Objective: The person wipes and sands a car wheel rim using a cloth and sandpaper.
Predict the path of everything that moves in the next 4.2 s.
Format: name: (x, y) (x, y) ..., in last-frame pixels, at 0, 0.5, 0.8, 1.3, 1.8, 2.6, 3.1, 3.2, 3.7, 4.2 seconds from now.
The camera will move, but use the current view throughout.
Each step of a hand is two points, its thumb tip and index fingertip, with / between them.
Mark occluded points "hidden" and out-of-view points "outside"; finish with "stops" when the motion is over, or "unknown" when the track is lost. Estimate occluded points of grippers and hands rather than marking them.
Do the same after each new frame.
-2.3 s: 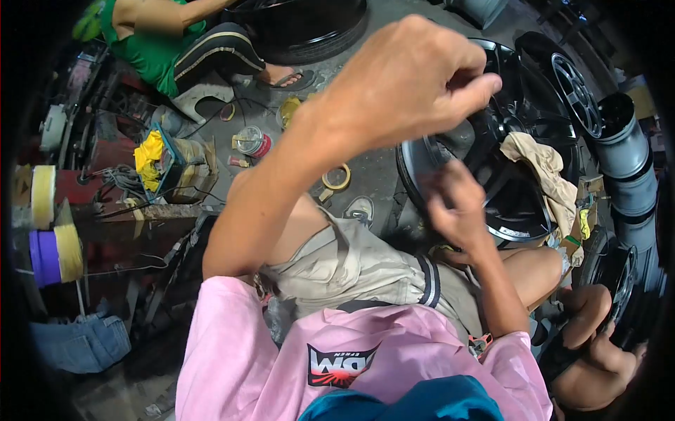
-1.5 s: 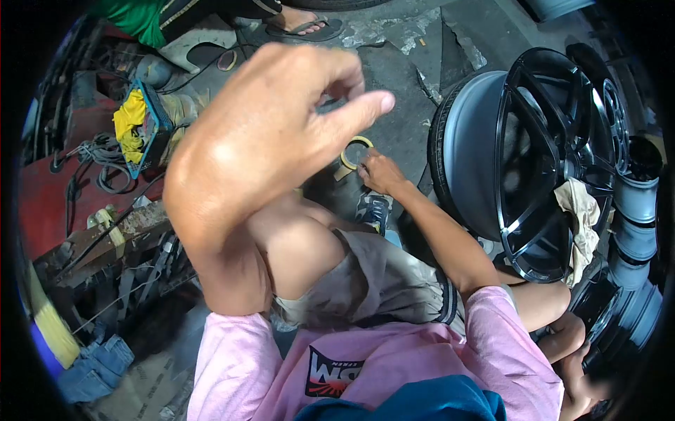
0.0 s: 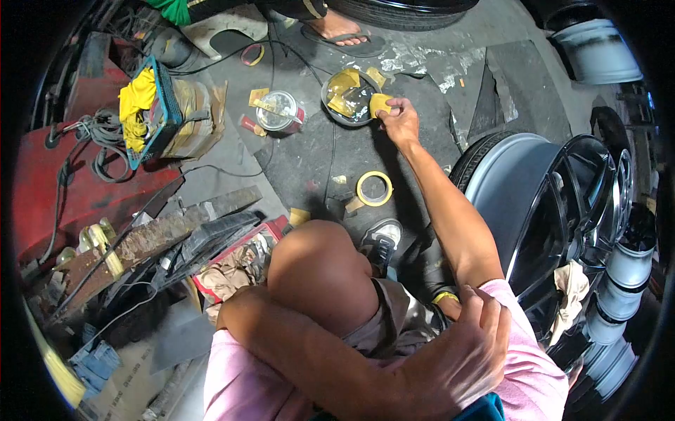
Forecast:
beige cloth: (568, 295) (568, 295) (568, 295) (568, 295) (568, 295) (569, 302) (563, 281) (572, 278) (622, 182) (549, 245)
left hand: (475, 350)/(475, 325) (468, 342)/(462, 321) (470, 342)/(466, 318) (482, 343)/(474, 317) (488, 305)/(488, 286) (541, 326)/(576, 329) (567, 290)/(570, 278) (591, 300)/(590, 288) unknown
right hand: (377, 110)/(382, 107) (382, 108)/(386, 108) (383, 113)/(381, 100) (380, 121)/(383, 108) (407, 178)/(404, 179) (418, 249)/(423, 236) (422, 266)/(422, 252) (432, 274)/(431, 271) (467, 328)/(466, 317) (559, 323)/(549, 311)

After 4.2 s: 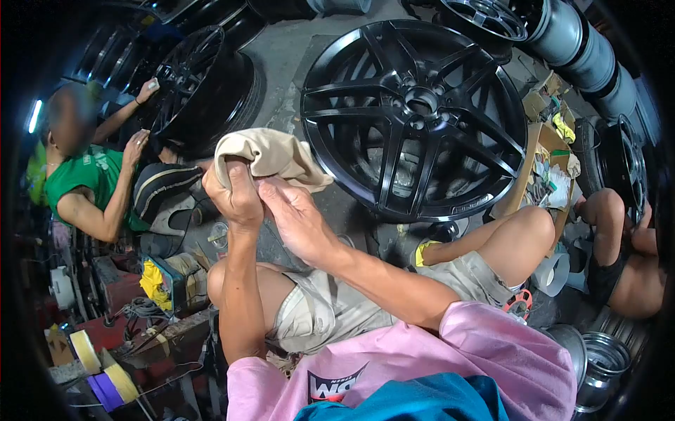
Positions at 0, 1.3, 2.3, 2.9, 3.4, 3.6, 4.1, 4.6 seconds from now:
beige cloth: (270, 158) (298, 92) (302, 85) stops
left hand: (233, 155)/(250, 149) (313, 85)/(301, 102) (313, 82)/(309, 84) (313, 83)/(308, 87) (313, 82)/(307, 83) (314, 81)/(311, 84) stops
right hand: (259, 180)/(240, 189) (327, 172)/(319, 152) (332, 178)/(324, 162) (320, 155)/(312, 140) (336, 184)/(329, 168) (333, 174)/(326, 157) (316, 153)/(306, 138) (314, 148)/(304, 134)

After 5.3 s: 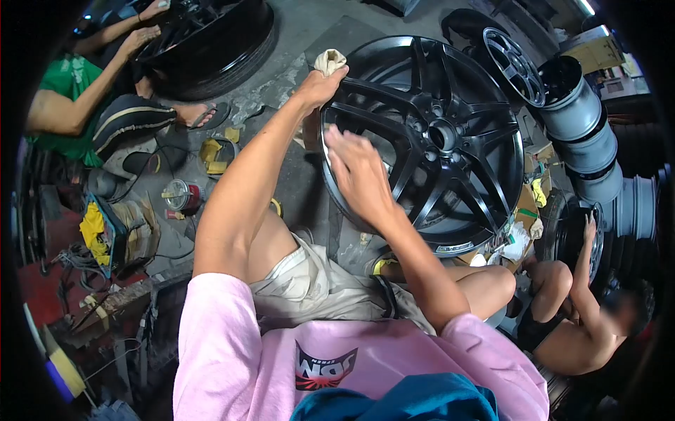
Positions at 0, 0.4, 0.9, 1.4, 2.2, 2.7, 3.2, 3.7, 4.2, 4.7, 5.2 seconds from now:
beige cloth: (329, 63) (332, 64) (312, 124) (353, 235) (345, 237) (355, 225) (336, 209) (309, 85) (350, 57) stops
small yellow and dark sandpaper piece: hidden hidden hidden (417, 198) (440, 204) (444, 215) (393, 182) (343, 168) (337, 151) (341, 172) (337, 145)
left hand: (349, 69)/(341, 72) (349, 66)/(327, 61) (336, 102)/(315, 100) (360, 198)/(354, 209) (368, 203)/(355, 195) (347, 245)/(355, 204) (303, 208)/(349, 172) (343, 64)/(330, 53) (362, 63)/(344, 55) stops
right hand: (334, 155)/(330, 136) (345, 189)/(344, 167) (376, 231)/(367, 217) (438, 192)/(424, 187) (434, 201)/(436, 192) (437, 202)/(438, 202) (393, 192)/(394, 175) (348, 190)/(348, 170) (342, 174)/(340, 158) (347, 192)/(343, 178) (343, 162)/(340, 146)

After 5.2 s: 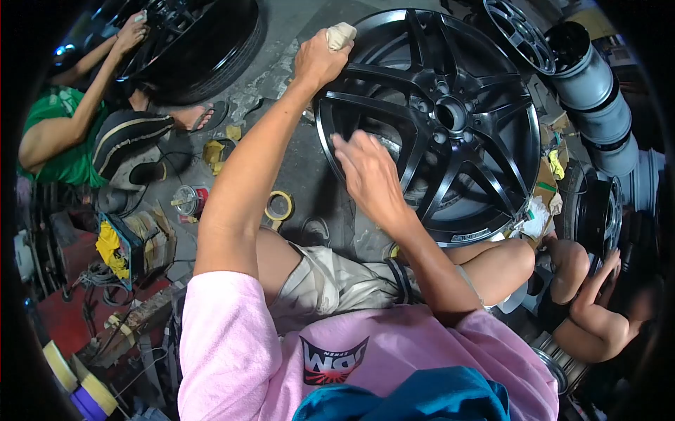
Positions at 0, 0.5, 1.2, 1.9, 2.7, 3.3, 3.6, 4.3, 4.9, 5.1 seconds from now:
small yellow and dark sandpaper piece: (335, 138) (331, 130) (339, 138) (318, 142) (310, 122) (310, 121) (309, 113) (307, 102) (309, 99) (320, 141)
right hand: (344, 156)/(339, 139) (339, 150)/(335, 133) (344, 150)/(341, 140) (334, 162)/(323, 143) (327, 150)/(314, 128) (327, 139)/(312, 120) (322, 140)/(313, 120) (320, 122)/(312, 106) (321, 118)/(313, 102) (335, 162)/(321, 142)

